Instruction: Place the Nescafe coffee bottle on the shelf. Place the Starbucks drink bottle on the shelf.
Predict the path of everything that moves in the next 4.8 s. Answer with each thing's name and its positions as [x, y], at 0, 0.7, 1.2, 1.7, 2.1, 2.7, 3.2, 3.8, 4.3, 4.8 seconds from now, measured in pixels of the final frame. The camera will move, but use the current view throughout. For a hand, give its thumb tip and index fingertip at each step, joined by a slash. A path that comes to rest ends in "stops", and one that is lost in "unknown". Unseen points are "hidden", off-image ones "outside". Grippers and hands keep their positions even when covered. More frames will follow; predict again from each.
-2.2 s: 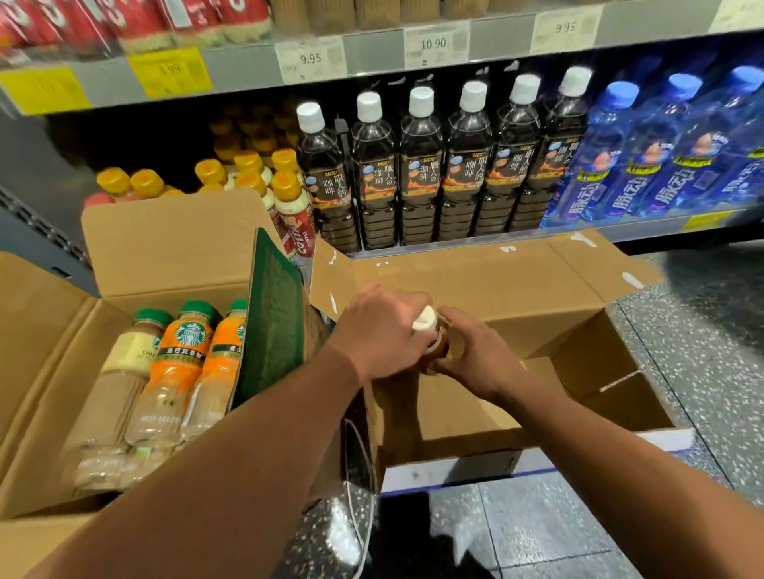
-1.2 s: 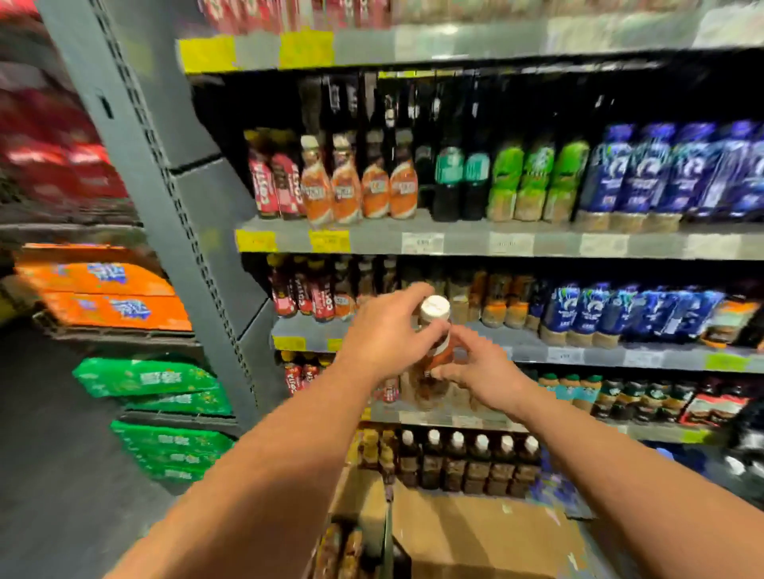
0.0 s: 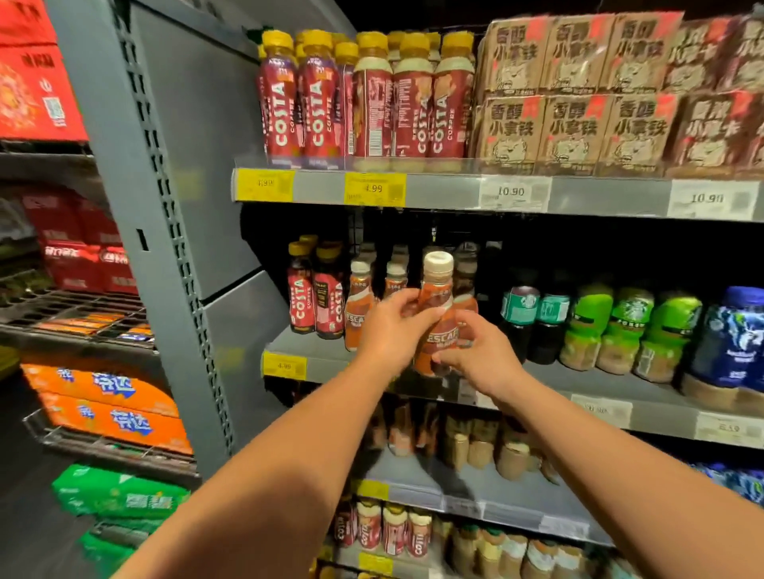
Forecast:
left hand: [443, 306]/[440, 295] [406, 305]/[424, 326] [403, 309]/[420, 326] [401, 310]/[418, 320] [402, 331]/[394, 328] [314, 421]/[301, 417] outside outside outside outside
right hand: [431, 358]/[441, 314] [424, 349]/[435, 321] [426, 351]/[437, 330] [428, 347]/[438, 326] [436, 342]/[440, 336] [388, 425]/[402, 429] outside outside outside outside

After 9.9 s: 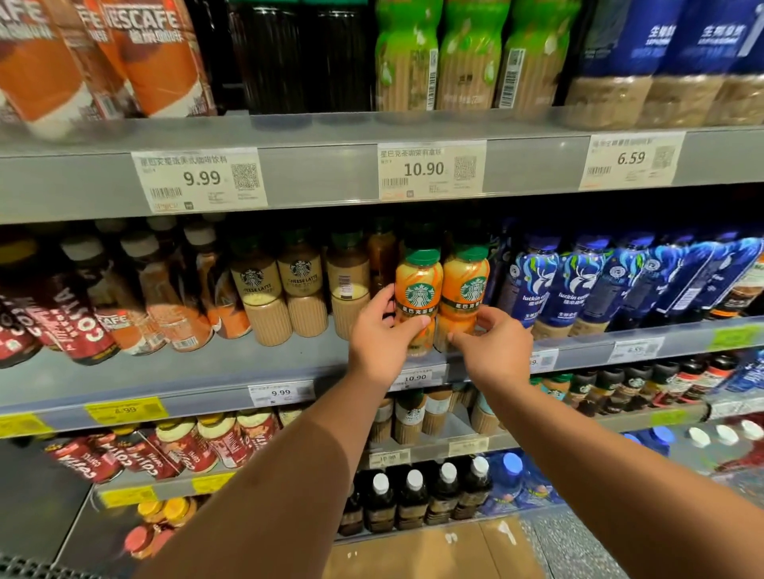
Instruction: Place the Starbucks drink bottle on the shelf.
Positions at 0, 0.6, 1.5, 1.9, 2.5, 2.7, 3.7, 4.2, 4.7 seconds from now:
left hand: [428, 316]/[402, 279] [435, 318]/[406, 284] outside/[3, 568] outside outside outside outside outside outside
right hand: [452, 329]/[458, 312] [459, 329]/[482, 313] outside outside outside outside outside outside outside

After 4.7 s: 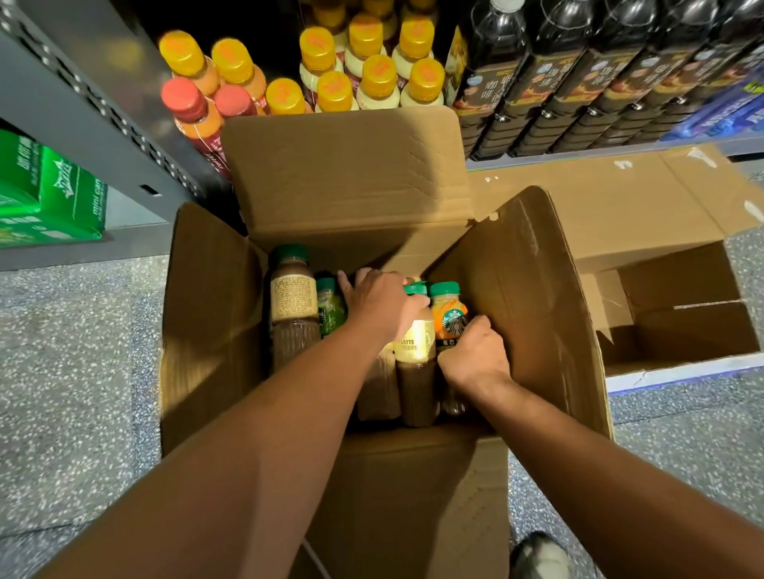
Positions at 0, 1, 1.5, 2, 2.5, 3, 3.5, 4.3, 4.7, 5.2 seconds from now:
orange Starbucks bottle: [450, 340] [484, 291] hidden hidden hidden hidden hidden hidden hidden hidden
beige Starbucks latte bottle: [378, 356] [383, 303] hidden hidden hidden hidden hidden hidden hidden hidden
left hand: [426, 292]/[401, 281] [437, 206]/[417, 180] unknown
right hand: [452, 350]/[469, 326] [449, 339]/[447, 261] unknown

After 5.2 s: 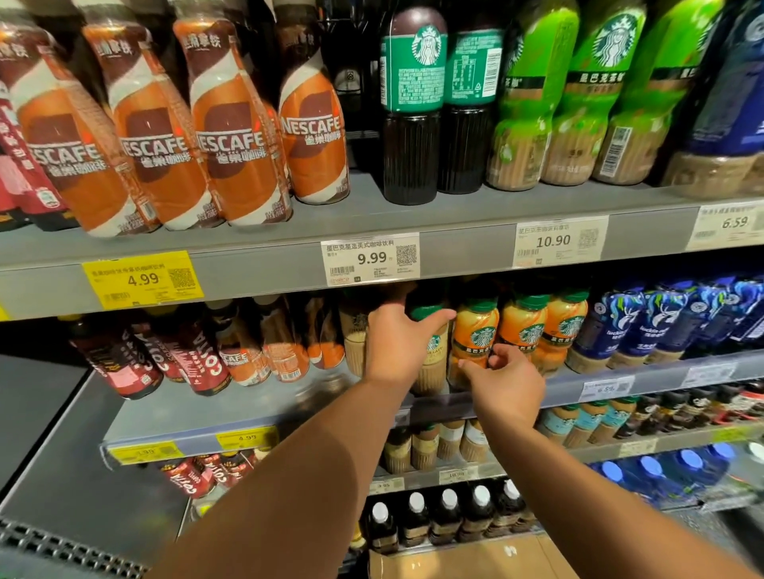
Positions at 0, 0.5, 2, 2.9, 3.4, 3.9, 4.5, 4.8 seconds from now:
left hand: [454, 305]/[423, 315] [437, 363]/[417, 327] outside outside outside outside outside outside
right hand: [465, 355]/[490, 345] [466, 359]/[473, 362] outside outside outside outside outside outside

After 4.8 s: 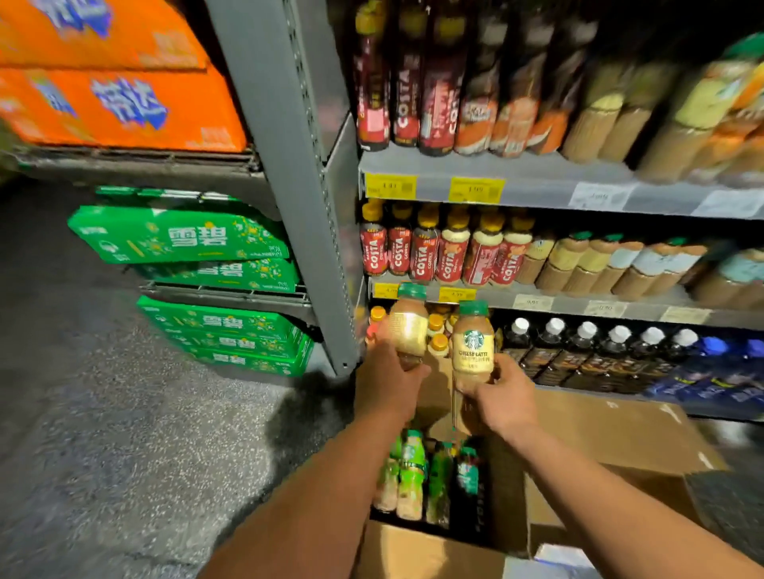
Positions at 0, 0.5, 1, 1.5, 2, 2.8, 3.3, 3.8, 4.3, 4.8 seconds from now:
beige Starbucks latte bottle: [406, 344] hidden hidden hidden outside outside outside outside [663, 11] [689, 4]
beige Starbucks latte bottle: [472, 364] [576, 243] [758, 102] [699, 109] [679, 85] [664, 96] [655, 91] [647, 102] [653, 105] [656, 109]
left hand: [428, 364]/[397, 332] [485, 233]/[431, 172] [715, 59]/[633, 72] [663, 120]/[645, 84] [650, 113]/[635, 79] [626, 118]/[624, 80] [618, 113]/[604, 90] [605, 126]/[583, 105] [611, 126]/[591, 104] [615, 135]/[584, 113]
right hand: [457, 382]/[473, 359] [538, 273]/[548, 243] [710, 142]/[698, 134] [658, 146]/[683, 118] [642, 123]/[671, 93] [634, 122]/[661, 97] [629, 117]/[655, 96] [619, 124]/[661, 116] [628, 131]/[645, 131] [629, 138]/[659, 141]

